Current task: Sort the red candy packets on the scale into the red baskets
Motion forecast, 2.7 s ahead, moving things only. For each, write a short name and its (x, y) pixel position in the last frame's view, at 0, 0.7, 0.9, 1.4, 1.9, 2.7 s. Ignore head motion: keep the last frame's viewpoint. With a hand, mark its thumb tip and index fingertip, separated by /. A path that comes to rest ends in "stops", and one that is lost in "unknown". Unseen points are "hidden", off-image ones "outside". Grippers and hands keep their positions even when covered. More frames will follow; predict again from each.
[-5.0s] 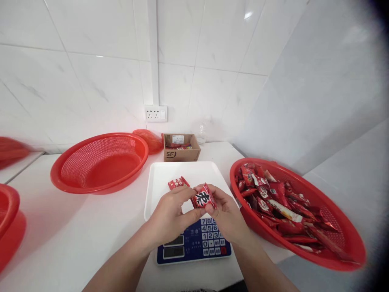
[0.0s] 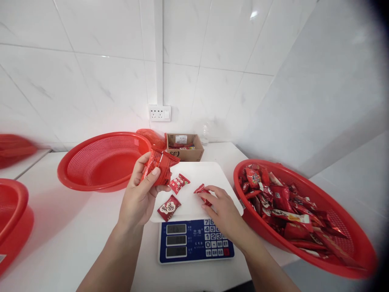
small red packet with black label: (203, 194) (205, 184) stops
maroon candy packet: (169, 208) (169, 208) (169, 208) (169, 208) (166, 210) (190, 195)
large red packet with cartoon couple: (159, 167) (195, 211) (194, 210) (160, 169) (159, 170) (165, 173)
small orange-red candy packet: hidden (208, 200) (208, 201) (213, 190) (201, 198) (199, 195)
left hand: (160, 167)/(154, 154) (200, 220)/(205, 180) (201, 220)/(204, 177) (168, 172)/(160, 154) (165, 174)/(158, 155) (170, 176)/(163, 156)
right hand: (206, 201)/(196, 193) (219, 207)/(198, 197) (214, 208)/(201, 197) (210, 189)/(207, 184) (166, 239)/(161, 212) (191, 201)/(192, 180)

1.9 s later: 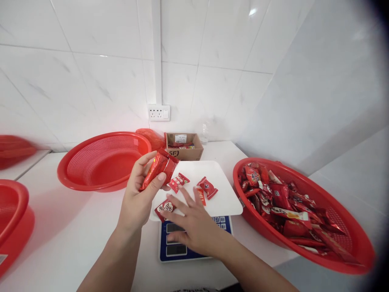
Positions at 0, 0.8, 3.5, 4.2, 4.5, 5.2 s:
small red packet with black label: (207, 187) (203, 183) (224, 177) (206, 164) (167, 150) hidden
maroon candy packet: (165, 208) (189, 193) (208, 190) stops
large red packet with cartoon couple: (158, 170) (164, 172) (349, 188) (364, 187) (364, 187) (357, 186)
small orange-red candy packet: (200, 196) (198, 194) (213, 188) hidden hidden hidden
left hand: (164, 173)/(156, 154) (169, 175)/(162, 155) (208, 198)/(206, 180) (194, 168)/(187, 167) (162, 150)/(155, 151) (144, 154)/(137, 150)
right hand: (166, 238)/(160, 211) (190, 200)/(191, 179) (363, 187)/(310, 166) (362, 175)/(334, 163) (369, 177)/(322, 170) (352, 174)/(316, 175)

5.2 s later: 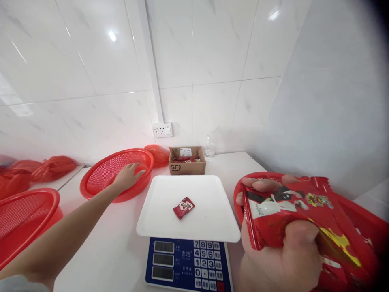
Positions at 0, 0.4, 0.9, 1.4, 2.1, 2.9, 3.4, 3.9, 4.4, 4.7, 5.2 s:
maroon candy packet: (184, 208) (188, 207) (174, 195) (144, 186) (120, 178) stops
large red packet with cartoon couple: (298, 217) (297, 214) (295, 215) (255, 203) (193, 189) (193, 196) (193, 193) (201, 190) (202, 196) (201, 193) (183, 201)
left hand: (144, 169)/(141, 165) (191, 214)/(194, 199) (177, 204)/(185, 194) (150, 172)/(150, 166) (193, 194)/(188, 188) (178, 198)/(187, 191) (179, 193)/(179, 177) (199, 208)/(186, 174) (198, 214)/(194, 181) (194, 205)/(191, 198) (181, 226)/(188, 203)
right hand: (294, 201)/(259, 200) (283, 194)/(254, 194) (283, 194)/(252, 192) (238, 198)/(233, 176) (200, 195)/(196, 178) (192, 198)/(191, 198) (188, 203)/(198, 167) (199, 196)/(207, 164) (209, 210)/(203, 168) (201, 203)/(201, 166) (241, 224)/(246, 196)

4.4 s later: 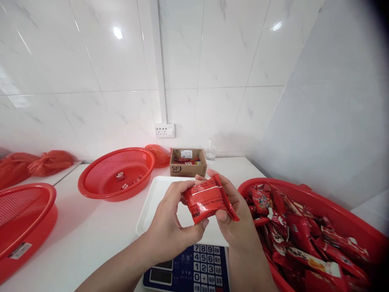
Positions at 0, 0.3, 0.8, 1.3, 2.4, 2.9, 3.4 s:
large red packet with cartoon couple: (208, 200) (206, 197) (184, 203) stops
red candy packet with white end: hidden hidden hidden hidden hidden (289, 225) (287, 209)
left hand: (202, 217)/(199, 184) (199, 208)/(195, 201) (181, 228)/(188, 205) (184, 219)/(190, 198) (176, 221)/(184, 202) (177, 222)/(186, 204) (176, 220)/(185, 206)
right hand: (217, 214)/(210, 171) (208, 207)/(207, 169) (244, 229)/(249, 201) (299, 282)/(285, 244) (285, 248)/(273, 222) (276, 224)/(279, 215) (283, 207)/(289, 205)

